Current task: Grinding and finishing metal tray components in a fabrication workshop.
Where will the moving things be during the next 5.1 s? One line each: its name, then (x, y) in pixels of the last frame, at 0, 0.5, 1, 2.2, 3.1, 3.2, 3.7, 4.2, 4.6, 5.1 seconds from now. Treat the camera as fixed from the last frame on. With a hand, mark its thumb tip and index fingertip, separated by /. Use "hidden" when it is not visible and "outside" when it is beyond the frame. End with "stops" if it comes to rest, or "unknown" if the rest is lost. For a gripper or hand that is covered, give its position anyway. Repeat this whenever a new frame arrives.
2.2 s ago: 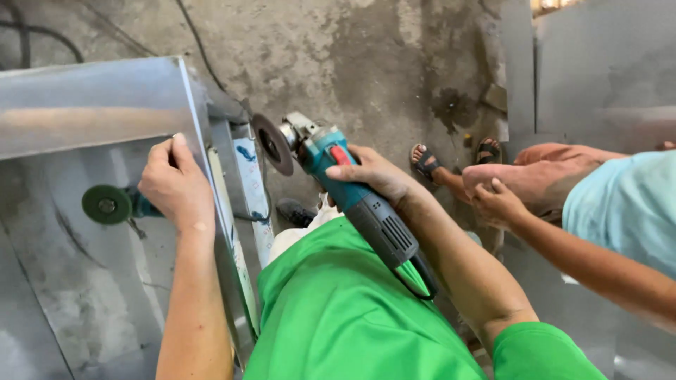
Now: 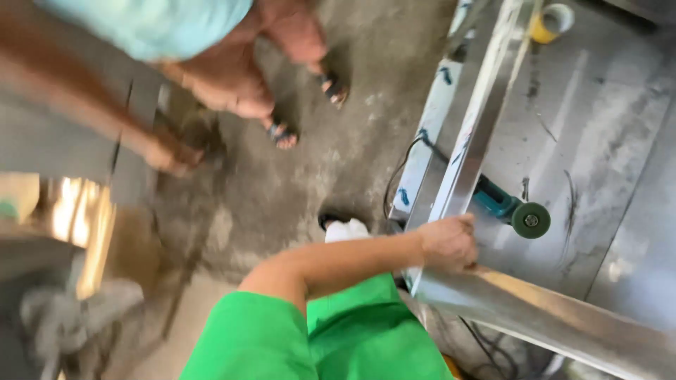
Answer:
teal angle grinder with red-backed sanding disc: hidden hidden hidden (527, 225) (502, 245) (499, 248) (530, 225) (569, 204) (637, 278) outside
left hand: (483, 276)/(451, 260) (487, 264)/(453, 242) (471, 238)/(458, 233) (391, 238)/(391, 246) (392, 244)/(395, 253) (392, 244)/(395, 254) (430, 233)/(405, 243) (448, 237)/(412, 236) (348, 282)/(345, 281) (342, 248)/(336, 248)

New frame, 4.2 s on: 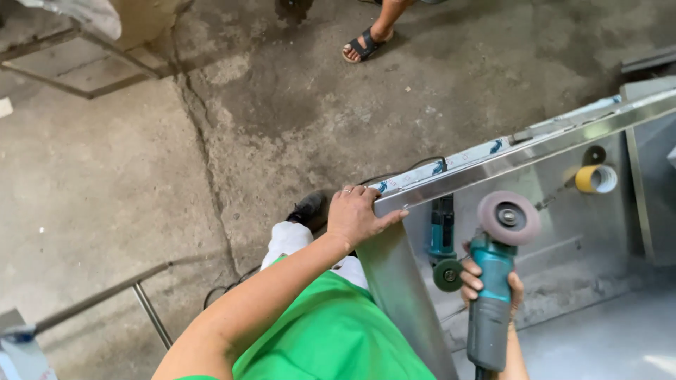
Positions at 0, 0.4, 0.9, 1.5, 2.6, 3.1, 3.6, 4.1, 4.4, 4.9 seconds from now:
teal angle grinder with red-backed sanding disc: (493, 277) (488, 350) outside outside outside (393, 306) (366, 263) (359, 259) (360, 259) (342, 268)
left hand: (402, 215)/(376, 195) (297, 181)/(291, 181) (316, 158)/(310, 156) (376, 243)/(401, 209) (374, 209)/(391, 197) (388, 294)/(398, 277) (372, 254)/(337, 262) (377, 235)/(343, 261) (378, 234)/(345, 265) (357, 255)/(331, 267)
right hand: (516, 278)/(467, 248) (513, 374)/(476, 316) outside/(398, 367) outside/(425, 357) outside/(429, 352) (393, 312)/(406, 300) (363, 234)/(389, 279) (343, 247)/(362, 281) (342, 243)/(363, 279) (326, 254)/(348, 297)

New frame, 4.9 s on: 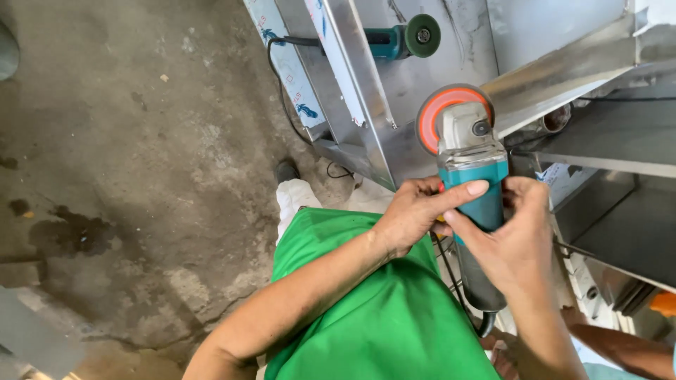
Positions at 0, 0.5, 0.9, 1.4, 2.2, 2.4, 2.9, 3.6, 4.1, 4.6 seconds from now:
teal angle grinder with red-backed sanding disc: (476, 195) (453, 207) (401, 215) (398, 205) (400, 202) (468, 170) (500, 189) (403, 221) (386, 208) (387, 206)
left hand: (475, 187)/(467, 202) (427, 176)/(448, 200) (364, 186)/(410, 188) (368, 173)/(406, 179) (363, 170)/(401, 175) (385, 161)/(380, 150) (420, 161)/(378, 124) (362, 179)/(403, 183) (351, 165)/(390, 180) (351, 161)/(390, 173)
right hand: (459, 212)/(508, 187) (435, 251)/(459, 216) (407, 261)/(425, 212) (401, 251)/(418, 214) (406, 247)/(422, 206) (463, 221)/(482, 188) (491, 230)/(514, 205) (405, 263)/(427, 215) (388, 251)/(412, 213) (390, 251)/(413, 210)

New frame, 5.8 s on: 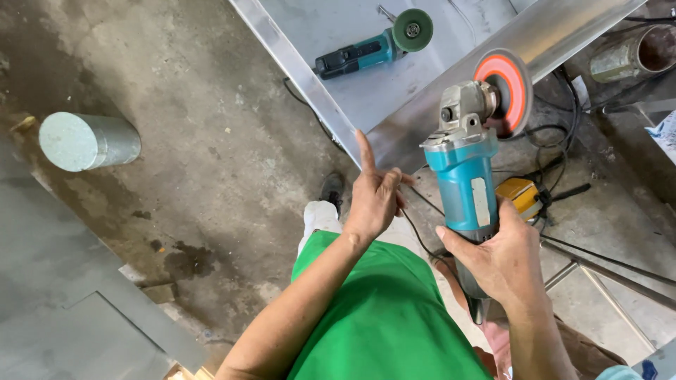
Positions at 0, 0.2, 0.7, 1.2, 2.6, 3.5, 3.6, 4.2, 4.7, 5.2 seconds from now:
teal angle grinder with red-backed sanding disc: (466, 190) (462, 189) (458, 196) (465, 198) (503, 193) (560, 167) (578, 157) outside outside outside
left hand: (395, 173)/(353, 133) (395, 170)/(354, 135) (353, 142)/(347, 138) (349, 146)/(346, 140) outside outside outside unknown
right hand: (443, 231)/(477, 208) (438, 232)/(471, 209) (440, 237)/(474, 212) (442, 239)/(465, 216) (491, 221)/(497, 205) (551, 199)/(535, 193) (574, 192)/(546, 189) outside outside outside

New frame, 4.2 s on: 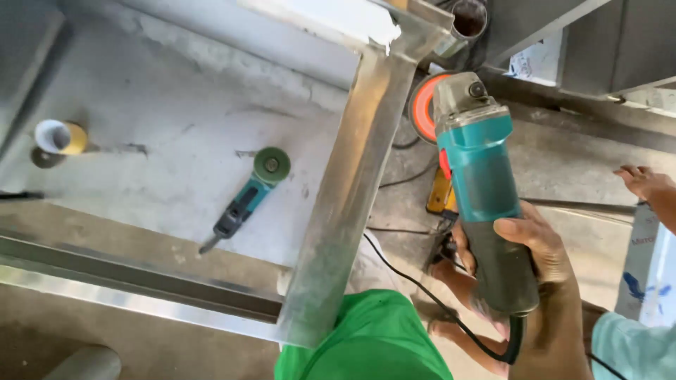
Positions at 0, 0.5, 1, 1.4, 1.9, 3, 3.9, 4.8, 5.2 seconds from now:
teal angle grinder with red-backed sanding disc: (481, 174) (499, 124) (509, 24) (408, 140) (411, 99) (413, 96) (473, 140) (441, 108) (435, 102)
right hand: (504, 214)/(464, 199) (530, 180)/(475, 154) (537, 90)/(478, 62) (471, 148)/(419, 146) (463, 112)/(422, 133) (464, 98)/(416, 134) (522, 132)/(470, 166) (487, 105)/(435, 141) (477, 109)/(428, 140)

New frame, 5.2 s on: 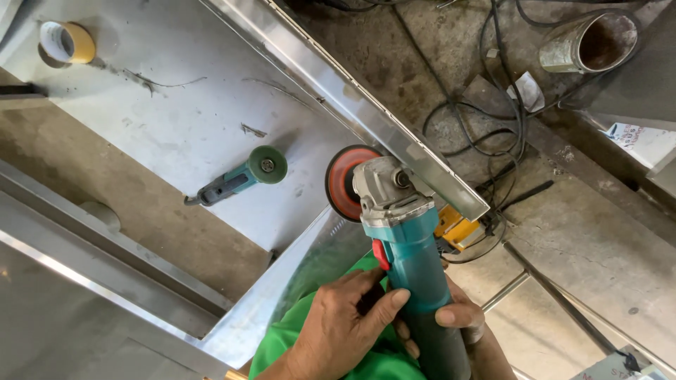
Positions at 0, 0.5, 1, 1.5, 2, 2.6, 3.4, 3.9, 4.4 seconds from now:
teal angle grinder with red-backed sanding disc: (415, 264) (407, 287) (398, 288) (409, 264) (412, 257) (411, 257) outside outside outside
left hand: (404, 300)/(390, 285) (416, 327)/(411, 297) (386, 322)/(394, 298) (390, 295)/(408, 276) (386, 286)/(412, 275) (380, 289)/(412, 273) outside outside outside
right hand: (444, 314)/(398, 278) (428, 348)/(385, 335) (437, 324)/(379, 316) (452, 305)/(395, 297) (449, 300)/(397, 290) (445, 300)/(395, 284) outside outside outside

